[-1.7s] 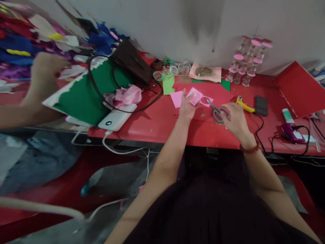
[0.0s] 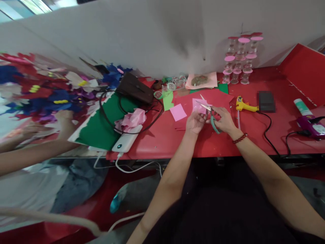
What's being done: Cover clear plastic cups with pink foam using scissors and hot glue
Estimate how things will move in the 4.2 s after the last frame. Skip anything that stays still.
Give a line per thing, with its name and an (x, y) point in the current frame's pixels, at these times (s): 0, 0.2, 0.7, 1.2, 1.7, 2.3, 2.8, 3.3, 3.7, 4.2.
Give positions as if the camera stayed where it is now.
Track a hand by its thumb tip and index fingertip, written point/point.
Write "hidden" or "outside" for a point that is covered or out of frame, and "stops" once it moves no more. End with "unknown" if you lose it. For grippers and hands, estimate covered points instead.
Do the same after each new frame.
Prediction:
right hand: (208, 119)/(208, 108) (206, 120)/(207, 109) (207, 121)/(205, 110) (210, 121)/(206, 112) (209, 119)/(210, 109) (209, 119)/(209, 111) (209, 120)/(209, 110) (209, 119)/(210, 117) (208, 120)/(210, 110) (209, 120)/(208, 111)

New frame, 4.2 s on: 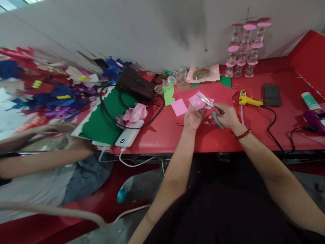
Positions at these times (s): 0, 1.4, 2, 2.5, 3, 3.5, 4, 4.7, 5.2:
right hand: (211, 115)/(210, 106) (210, 115)/(212, 113) (210, 114)/(213, 105) (210, 114)/(212, 112) (210, 113)/(213, 105) (209, 115)/(212, 114) (209, 115)/(211, 106) (210, 116)/(210, 106) (211, 111)/(214, 111)

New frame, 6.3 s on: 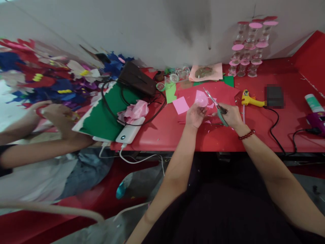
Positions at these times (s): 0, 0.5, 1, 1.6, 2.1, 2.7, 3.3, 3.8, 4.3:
right hand: (212, 111)/(218, 113) (212, 113)/(215, 104) (212, 112)/(216, 113) (212, 113)/(214, 105) (211, 113)/(217, 114) (212, 114)/(215, 105) (213, 109)/(218, 110) (212, 113)/(214, 104) (211, 114)/(213, 108)

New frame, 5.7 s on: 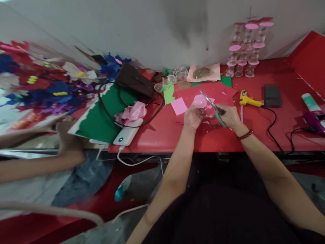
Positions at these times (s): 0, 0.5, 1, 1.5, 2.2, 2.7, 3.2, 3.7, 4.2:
scissors with teal handles: (214, 107) (214, 107) (214, 108) (217, 106) (215, 108) (219, 104) (223, 103) (225, 101) (231, 101)
left hand: (197, 102)/(197, 100) (196, 101)/(197, 99) (194, 100)/(197, 99) (194, 103)/(195, 98) (197, 104)/(197, 99) (198, 104)/(197, 99) (193, 98)/(197, 95) (193, 95)/(189, 94) (196, 89)/(198, 92)
right hand: (209, 114)/(213, 112) (210, 115)/(212, 106) (210, 115)/(213, 113) (212, 113)/(215, 112) (213, 115)/(213, 106) (214, 110)/(217, 111) (219, 107)/(222, 105) (225, 107)/(225, 103) (229, 107)/(229, 104)

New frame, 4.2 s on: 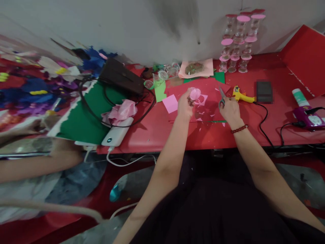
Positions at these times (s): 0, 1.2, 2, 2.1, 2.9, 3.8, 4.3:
clear plastic cup with pink foam: (194, 95) (203, 100) (203, 101) (203, 101) (202, 103) (197, 103) (198, 103)
left hand: (188, 85)/(190, 89) (201, 96)/(200, 94) (200, 102)/(201, 96) (201, 103)/(201, 96) (202, 104)/(200, 97) (199, 102)/(197, 94) (199, 101)/(199, 97)
right hand: (222, 104)/(222, 101) (200, 101)/(199, 92) (198, 105)/(199, 96) (198, 105)/(199, 96) (199, 106)/(196, 98) (197, 105)/(197, 97) (202, 101)/(202, 105)

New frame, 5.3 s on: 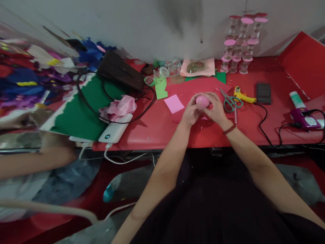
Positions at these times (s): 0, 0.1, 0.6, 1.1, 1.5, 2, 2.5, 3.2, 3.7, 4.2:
clear plastic cup with pink foam: (203, 102) (205, 102) (206, 102) (207, 103) (207, 103) (206, 103) (207, 102) (207, 99) (203, 100) (194, 98)
left hand: (202, 100)/(201, 95) (203, 101)/(202, 95) (206, 102)/(205, 98) (202, 104)/(202, 103) (203, 102)/(203, 100) (205, 100)/(203, 96) (203, 100)/(202, 96) (197, 98)/(194, 98) (202, 98)/(204, 94) (190, 93)/(192, 88)
right hand: (198, 106)/(200, 95) (199, 105)/(199, 96) (201, 106)/(200, 98) (201, 107)/(199, 100) (201, 106)/(200, 99) (200, 105)/(200, 96) (200, 105)/(200, 96) (202, 101)/(204, 95) (200, 102)/(202, 95) (245, 100)/(242, 99)

